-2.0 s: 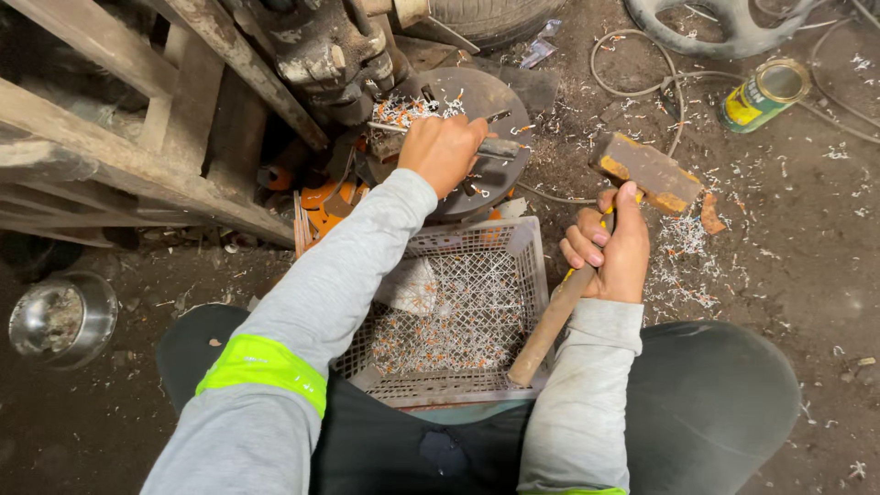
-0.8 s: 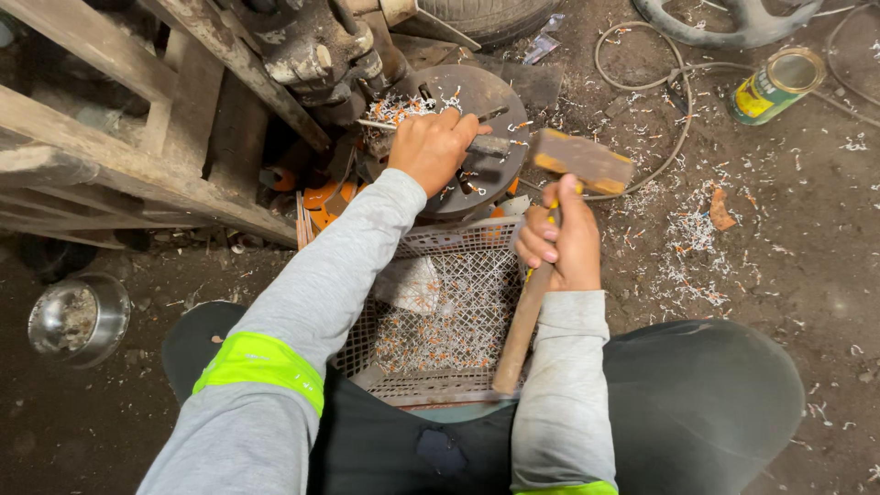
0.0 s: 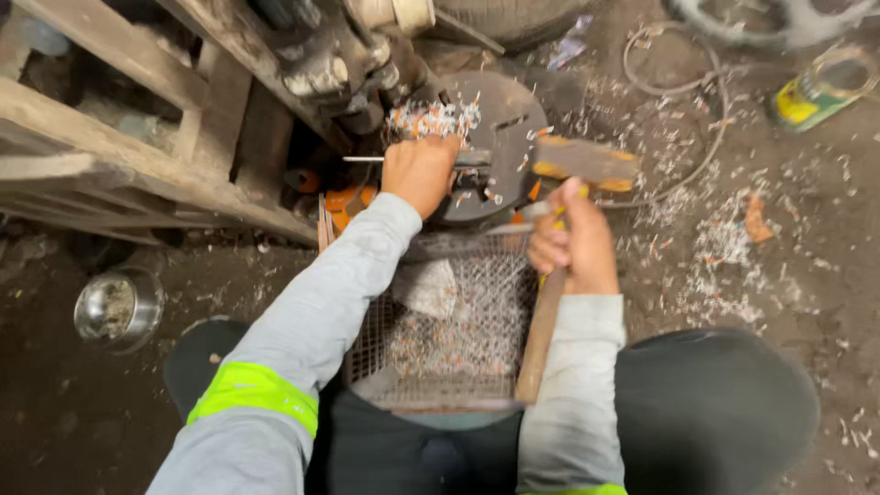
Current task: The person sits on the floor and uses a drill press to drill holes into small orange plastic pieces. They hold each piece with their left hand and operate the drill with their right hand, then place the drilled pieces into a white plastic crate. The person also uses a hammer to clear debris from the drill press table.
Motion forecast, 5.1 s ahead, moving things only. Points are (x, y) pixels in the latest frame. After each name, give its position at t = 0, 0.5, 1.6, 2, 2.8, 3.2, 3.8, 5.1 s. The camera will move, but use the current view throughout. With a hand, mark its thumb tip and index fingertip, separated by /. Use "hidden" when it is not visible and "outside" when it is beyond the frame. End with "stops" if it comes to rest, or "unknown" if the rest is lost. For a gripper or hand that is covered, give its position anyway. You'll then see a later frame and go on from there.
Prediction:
sledgehammer with wooden handle: (564, 234) (563, 248) (578, 236) (578, 234) (637, 221) (592, 212) (616, 241) (567, 232)
dark-handled tool with thin metal shaft: (433, 158) (315, 144) (456, 145) (459, 139) (453, 140) (403, 142) (330, 145) (440, 278)
white plastic crate: (443, 320) (443, 320) (443, 320) (443, 320) (443, 320) (443, 320) (443, 320) (443, 298)
left hand: (453, 162)/(444, 157) (363, 125)/(344, 122) (481, 152)/(470, 144) (475, 151)/(475, 134) (458, 136)/(462, 132) (439, 212)/(442, 199) (364, 144)/(349, 152) (454, 286)/(445, 292)
right hand: (569, 179)/(554, 205) (570, 193)/(561, 214) (595, 185)/(583, 207) (596, 183)/(580, 206) (670, 180)/(636, 189) (618, 170)/(589, 194) (623, 198)/(621, 207) (501, 233)/(498, 228)

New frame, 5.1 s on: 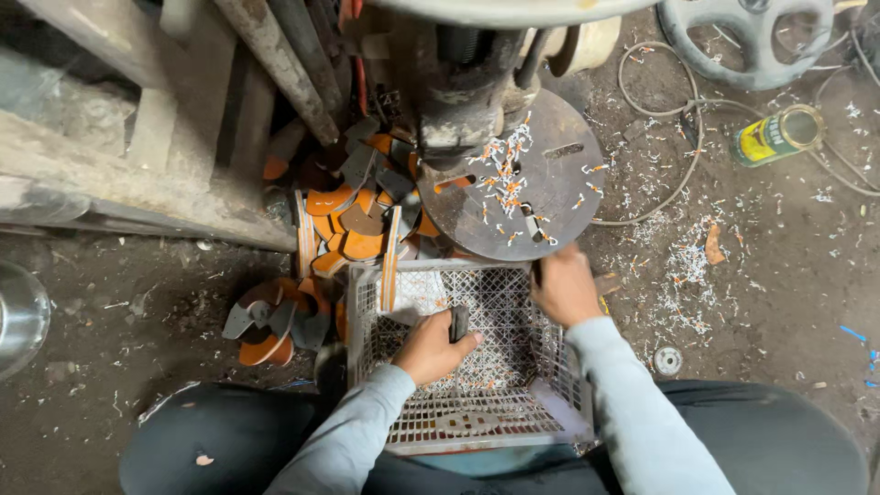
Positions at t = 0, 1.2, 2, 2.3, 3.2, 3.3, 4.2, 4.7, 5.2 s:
dark-handled tool with thin metal shaft: (458, 325) (469, 324) (406, 266) (321, 246) (342, 245) (343, 243) (441, 339) (418, 329) (395, 346)
white plastic crate: (467, 353) (473, 332) (459, 365) stops
thin metal drill bit: hidden hidden hidden hidden hidden hidden hidden (298, 192) (405, 255)
left hand: (479, 339)/(461, 339) (478, 333)/(465, 328) (402, 273)/(398, 266) (315, 251)/(315, 247) (326, 250)/(320, 246) (327, 250)/(322, 246) (389, 50)/(386, 50) (287, 206)/(303, 201) (405, 285)/(417, 265)
right hand: (527, 278)/(521, 269) (521, 224)/(524, 218) (560, 327)/(565, 326) (402, 188)/(402, 205) (407, 47)/(393, 44) (408, 54)/(390, 51) (435, 351)/(439, 341) (422, 353)/(422, 339) (419, 291)/(409, 277)

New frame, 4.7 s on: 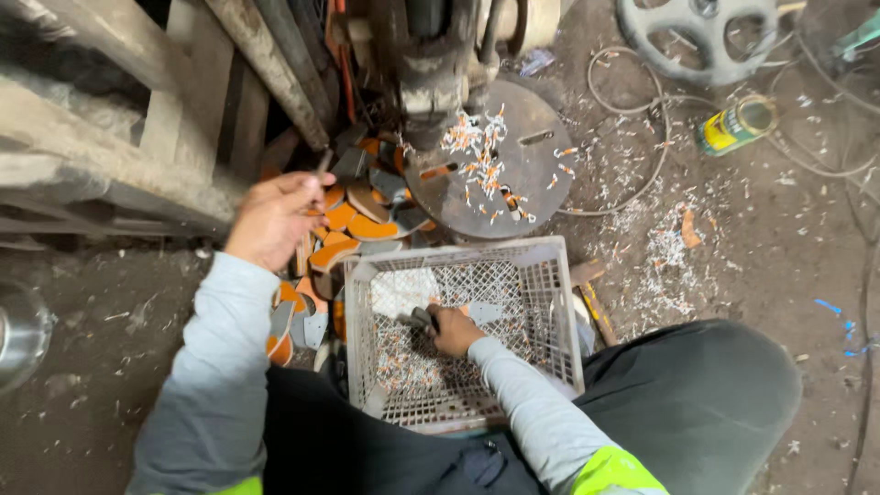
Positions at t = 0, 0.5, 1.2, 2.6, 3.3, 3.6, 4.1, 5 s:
dark-handled tool with thin metal shaft: (424, 320) (397, 340) stops
thin metal drill bit: (322, 168) (422, 215) (430, 168) hidden hidden hidden hidden hidden
dark metal drill chuck: (424, 133) (424, 133) (454, 133) (495, 140) (484, 136) (487, 134) (461, 134) (442, 150)
left hand: (313, 179)/(326, 177) (423, 241)/(432, 227) (443, 150)/(433, 125) (493, 144)/(467, 92) (475, 151)/(463, 108) (480, 142)/(456, 86) (469, 145)/(444, 111) (448, 156)/(425, 116)
right hand: (430, 337)/(429, 325) (436, 245)/(425, 237) (436, 171)/(433, 163) (438, 165)/(438, 150) (434, 160)/(435, 152) (437, 159)/(432, 150) (439, 163)/(438, 152) (436, 171)/(437, 160)

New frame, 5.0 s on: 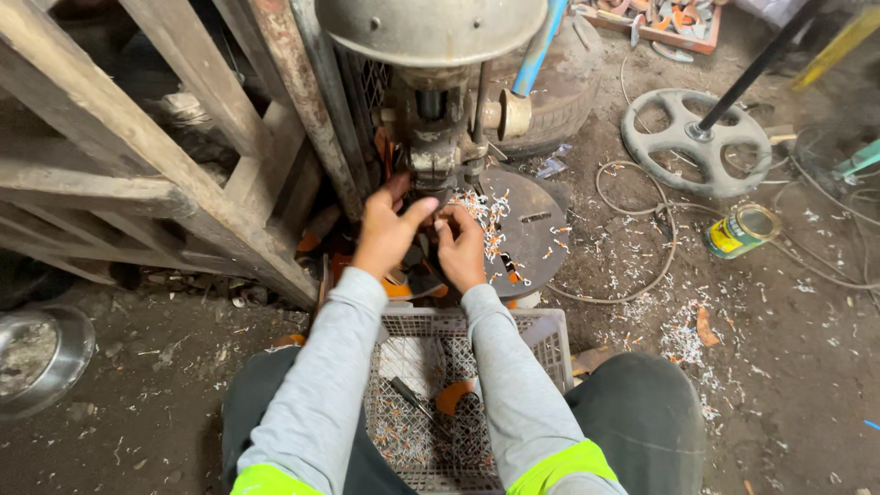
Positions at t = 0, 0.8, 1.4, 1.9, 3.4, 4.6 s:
right hand: (438, 222)/(439, 213) (439, 219)/(437, 210) (433, 219)/(430, 210) (433, 218)/(429, 207) (463, 206)/(452, 193) (423, 208)/(425, 193)

